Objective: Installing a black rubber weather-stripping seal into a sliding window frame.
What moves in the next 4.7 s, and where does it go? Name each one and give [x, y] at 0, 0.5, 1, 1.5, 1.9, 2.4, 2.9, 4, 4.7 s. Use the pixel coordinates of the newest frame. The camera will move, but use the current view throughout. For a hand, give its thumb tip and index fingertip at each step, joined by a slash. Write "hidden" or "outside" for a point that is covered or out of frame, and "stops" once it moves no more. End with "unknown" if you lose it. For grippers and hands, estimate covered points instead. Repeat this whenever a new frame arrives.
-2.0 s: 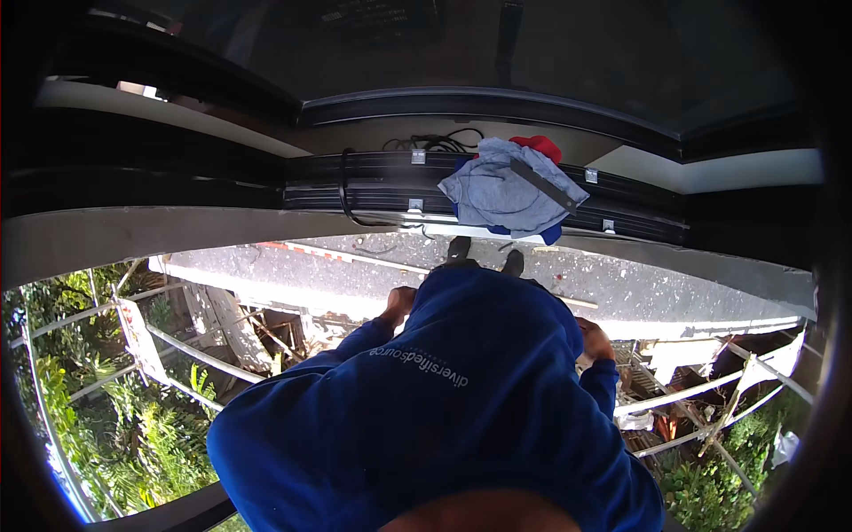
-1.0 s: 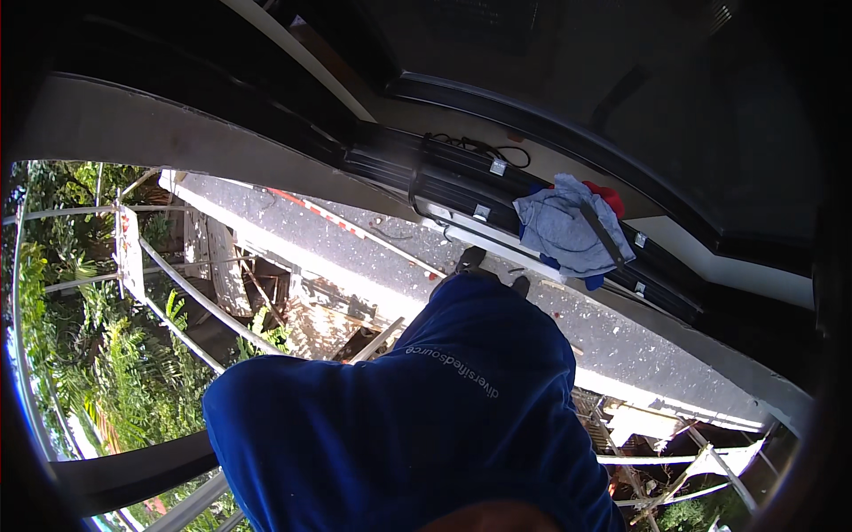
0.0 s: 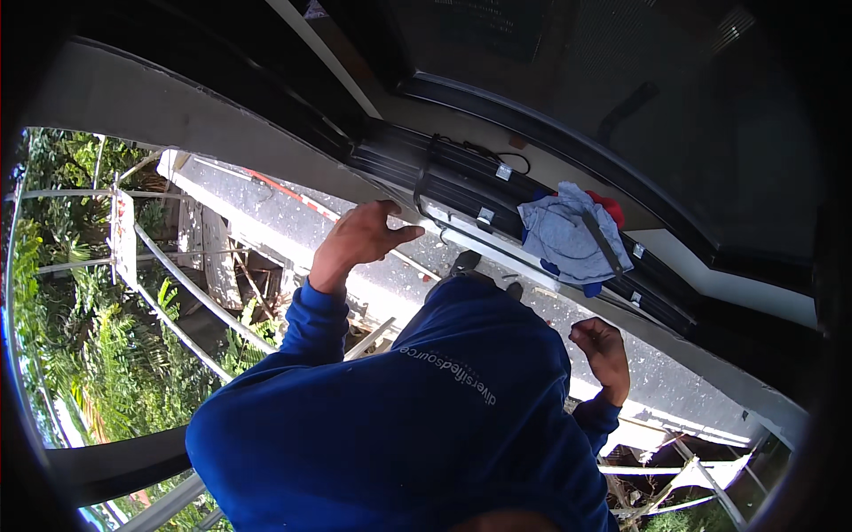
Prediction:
long black rubber seal strip: [418, 194] [413, 195] [474, 220] [533, 205] [642, 271] [653, 323] [770, 344] [767, 383] [774, 395]
left hand: [421, 225]/[397, 222] [427, 209]/[415, 224] [458, 170]/[467, 191] [426, 87]/[455, 85] [400, 65]/[429, 53] [402, 59]/[430, 53] [731, 198]/[751, 230] [749, 329]/[727, 309] [785, 291]/[789, 262]
right hand: [575, 330]/[575, 329] [524, 310]/[526, 293] [457, 287]/[458, 245] [567, 350]/[574, 342] [684, 432]/[680, 433] [701, 483]/[696, 478] [749, 466]/[775, 431] unknown

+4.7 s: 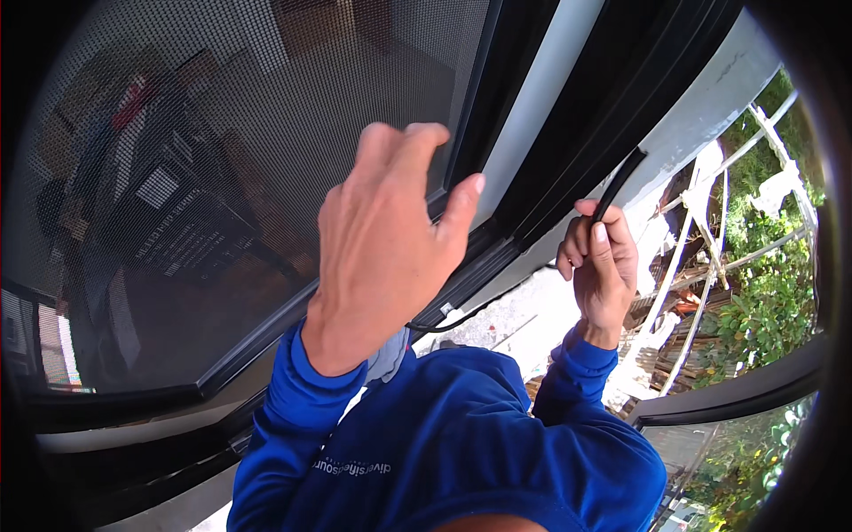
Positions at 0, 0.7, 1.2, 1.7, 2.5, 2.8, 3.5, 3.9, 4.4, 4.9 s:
long black rubber seal strip: [607, 199] [560, 248] [594, 172] [600, 172] [602, 174] [603, 178] [600, 179] [597, 183] [572, 184] [510, 211]
left hand: [472, 172]/[442, 154] [605, 124]/[581, 107] [607, 131]/[586, 119] [606, 139]/[591, 128] [608, 142]/[595, 130] [605, 150]/[596, 145] [598, 157]/[589, 151] [593, 161]/[587, 151] [574, 171]/[560, 158] [502, 164]/[498, 163]
right hand: [603, 218]/[579, 203] [591, 175]/[563, 167] [579, 178]/[573, 168] [585, 179]/[588, 165] [587, 182]/[591, 176] [597, 190]/[590, 177] [592, 187]/[591, 174] [597, 190]/[590, 173] [565, 197]/[567, 182] [513, 244]/[506, 223]

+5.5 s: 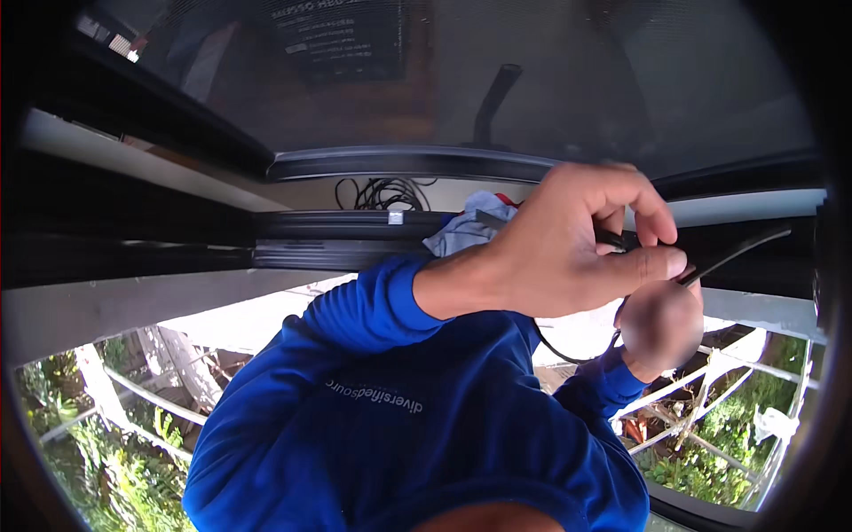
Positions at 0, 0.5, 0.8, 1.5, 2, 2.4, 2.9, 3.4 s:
long black rubber seal strip: [692, 275] [636, 235] [679, 242] [665, 208] [651, 180] [654, 182] [644, 191] [663, 179]
flat metal blade: hidden [495, 232] [495, 232] [495, 232] [500, 235] [502, 240] [375, 240] [367, 245]
black-framed mesh screen panel: [466, 73] [466, 73] [466, 73] [463, 69] [441, 84] [437, 91] [443, 88] [450, 65]
left hand: [663, 268]/[664, 238] [483, 129]/[485, 124] [470, 152]/[462, 145] [449, 162]/[462, 152] [476, 229]/[483, 218] [472, 230]/[475, 224] [344, 243]/[349, 231] [407, 186]/[399, 164]
right hand: [675, 296]/[663, 280] [625, 182]/[602, 217] [683, 150]/[647, 190] [654, 132]/[619, 142] [651, 94]/[616, 90] [655, 95]/[618, 92] [652, 96]/[619, 93] [668, 96]/[621, 91]

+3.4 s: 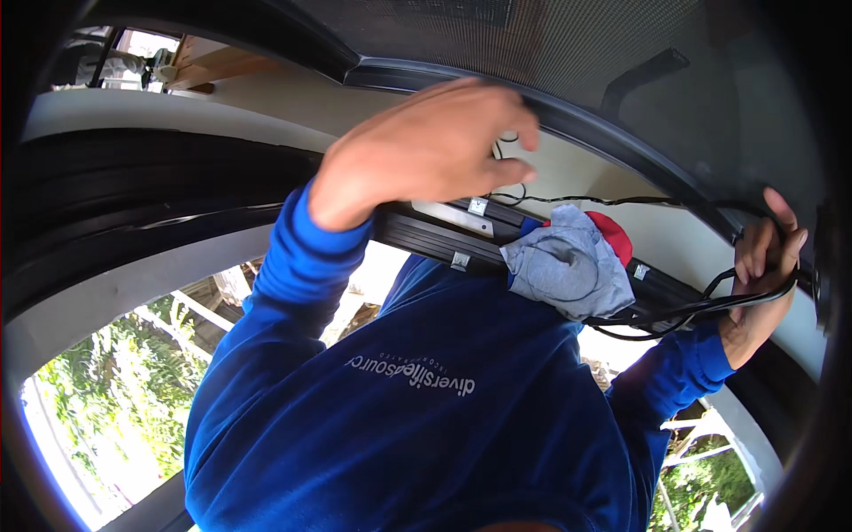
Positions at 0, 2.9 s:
long black rubber seal strip: [759, 297] [651, 218]
black-framed mesh screen panel: [599, 47] [602, 86]
left hand: [523, 177]/[520, 143] [603, 183]/[567, 198]

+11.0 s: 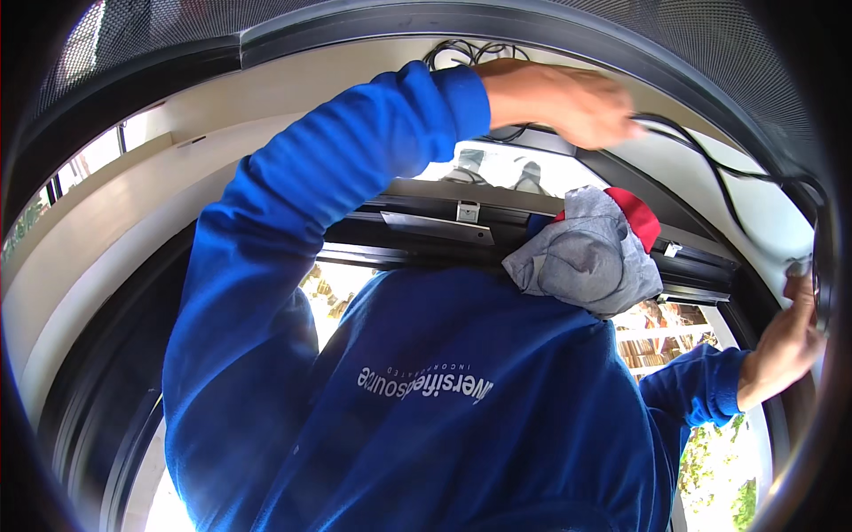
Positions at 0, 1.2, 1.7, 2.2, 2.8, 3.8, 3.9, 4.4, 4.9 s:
long black rubber seal strip: [699, 149] [744, 220] [712, 205] [704, 139] [702, 136] [683, 190] [679, 180] [702, 152] [714, 180]
left hand: [642, 133]/[593, 129] [706, 228]/[669, 202] [671, 199]/[638, 169] [636, 149]/[599, 136] [627, 153]/[596, 138] [677, 203]/[646, 189] [678, 203]/[647, 190] [639, 155]/[608, 143] [642, 166]/[616, 149]
right hand: [804, 279]/[807, 264] [750, 240]/[758, 206] [784, 277]/[792, 250] [812, 287]/[813, 282] unknown

